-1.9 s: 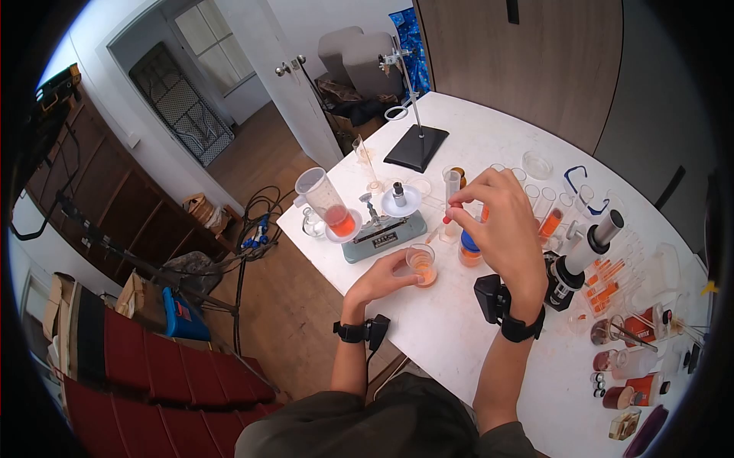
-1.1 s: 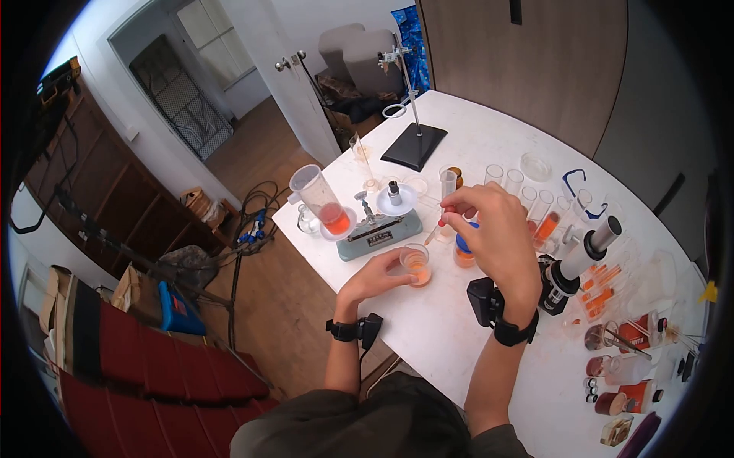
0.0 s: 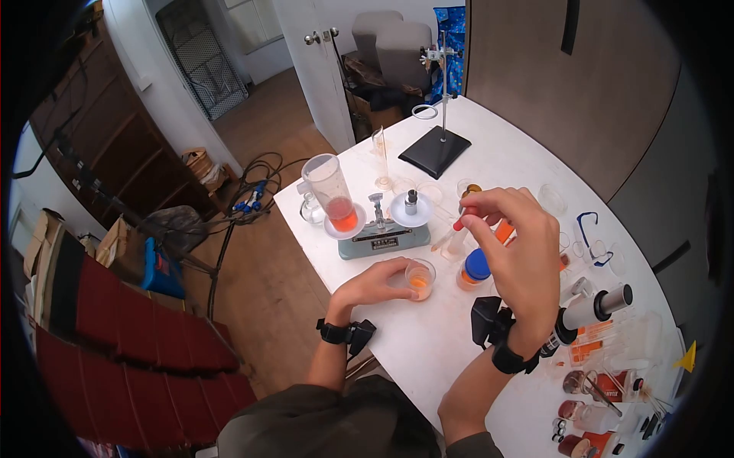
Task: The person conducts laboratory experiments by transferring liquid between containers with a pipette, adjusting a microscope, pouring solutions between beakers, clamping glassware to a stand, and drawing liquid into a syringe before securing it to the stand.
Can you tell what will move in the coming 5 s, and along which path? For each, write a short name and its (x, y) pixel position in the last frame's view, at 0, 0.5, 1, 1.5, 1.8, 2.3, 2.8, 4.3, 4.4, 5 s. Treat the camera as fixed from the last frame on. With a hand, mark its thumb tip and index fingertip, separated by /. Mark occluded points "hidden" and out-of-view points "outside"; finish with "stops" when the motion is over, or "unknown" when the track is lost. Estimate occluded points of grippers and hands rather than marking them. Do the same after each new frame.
glass dropper with red bulb: (454, 230) (451, 238) (443, 189) (344, 166) (345, 166) (398, 152) (402, 154) (424, 157) stops
right hand: (467, 221)/(470, 207) (462, 230)/(465, 215) (456, 198)/(461, 178) (361, 179)/(362, 157) (364, 180)/(365, 161) (416, 168)/(423, 143) (420, 168)/(427, 143) (440, 169)/(449, 145) (441, 169)/(450, 145) (447, 169)/(456, 145)

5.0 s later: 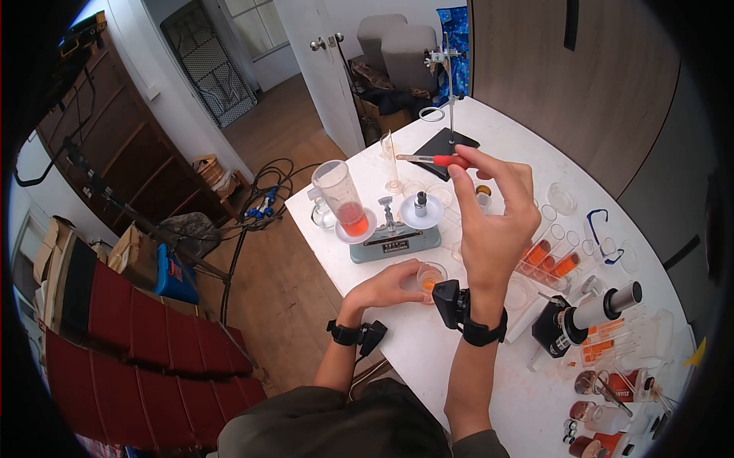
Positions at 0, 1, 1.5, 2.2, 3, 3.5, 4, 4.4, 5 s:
glass dropper with red bulb: (434, 159) (355, 172) (435, 153) (454, 160) (478, 179) (478, 182) (465, 221) (463, 239) (463, 244)
right hand: (453, 171)/(461, 147) (371, 184)/(373, 165) (457, 165)/(466, 143) (474, 169)/(484, 146) (497, 180)/(503, 161) (498, 181)/(503, 165) (489, 207)/(488, 189) (480, 227)/(476, 206) (476, 232)/(476, 214)

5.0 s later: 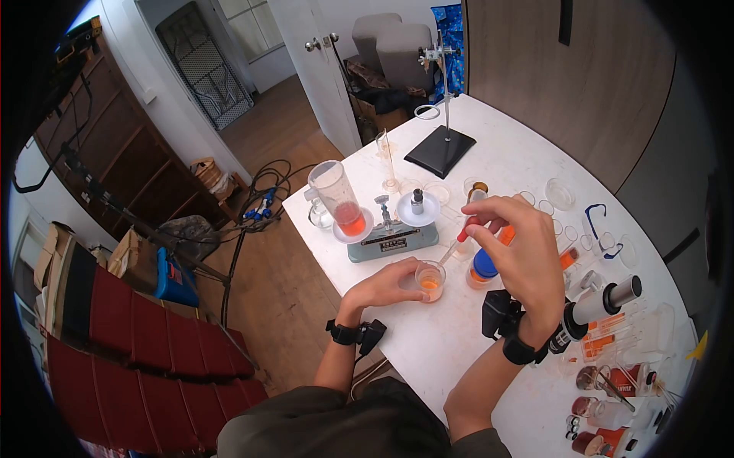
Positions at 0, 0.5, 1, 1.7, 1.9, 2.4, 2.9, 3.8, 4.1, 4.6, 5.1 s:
glass dropper with red bulb: (459, 240) (459, 245) (459, 247) (459, 248) (459, 248) (458, 248) (459, 249) (459, 247) (455, 224) (380, 163) (346, 172)

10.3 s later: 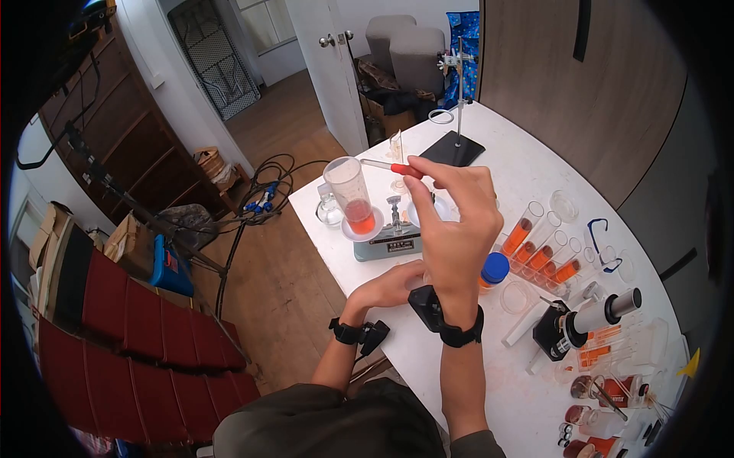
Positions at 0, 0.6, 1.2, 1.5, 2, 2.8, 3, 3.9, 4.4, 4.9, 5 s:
glass dropper with red bulb: (391, 167) (478, 198) (458, 254) (450, 258) (444, 260) (447, 270) (447, 269) (446, 267) (456, 256) (517, 259) (523, 269)
left hand: (425, 299)/(437, 271) (430, 303)/(437, 274) (433, 304)/(437, 273) (431, 303)/(436, 274) (432, 303)/(435, 275) (433, 303)/(436, 273) (432, 303)/(435, 274) (432, 303)/(435, 274) (429, 302)/(435, 275) (441, 295)/(444, 273) (443, 293)/(446, 271)
right hand: (412, 181)/(414, 159) (500, 206)/(507, 183) (469, 244)/(469, 235) (456, 243)/(456, 238) (450, 245)/(449, 238) (453, 257)/(457, 251) (449, 257)/(457, 253) (455, 253)/(452, 251) (462, 245)/(471, 244) (525, 256)/(533, 252) (530, 273)/(538, 267)

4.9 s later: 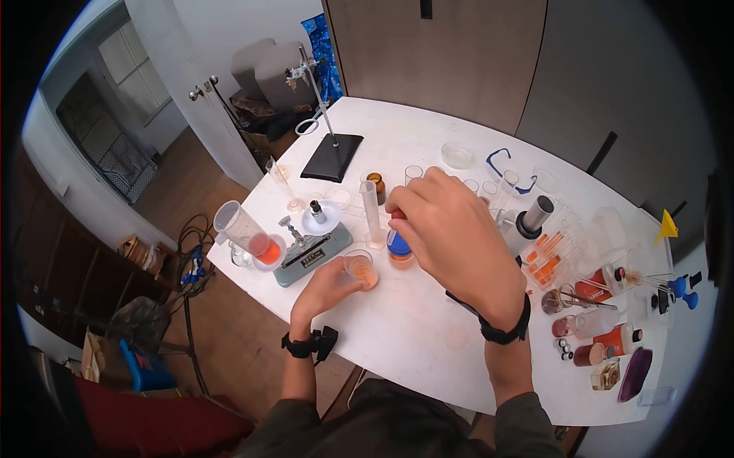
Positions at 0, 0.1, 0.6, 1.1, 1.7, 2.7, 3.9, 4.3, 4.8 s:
glass dropper with red bulb: (395, 227) (403, 232) (387, 225) (469, 210) (613, 247) (574, 257) stops
small clear beaker of orange liquid: (361, 269) (363, 267) (364, 263) (364, 264) (382, 248) stops
left hand: (364, 285)/(360, 264) (365, 282)/(361, 262) (368, 277)/(363, 253) (361, 283)/(352, 258) (442, 270)/(457, 249) (496, 231)/(508, 210) (502, 222)/(511, 208) (503, 207)/(502, 209) (496, 226)/(496, 209)
right hand: (396, 221)/(402, 214) (407, 234)/(414, 225) (395, 227)/(398, 212) (505, 225)/(517, 207) (628, 247)/(635, 239) (556, 290)/(564, 277) (528, 313)/(540, 310) stops

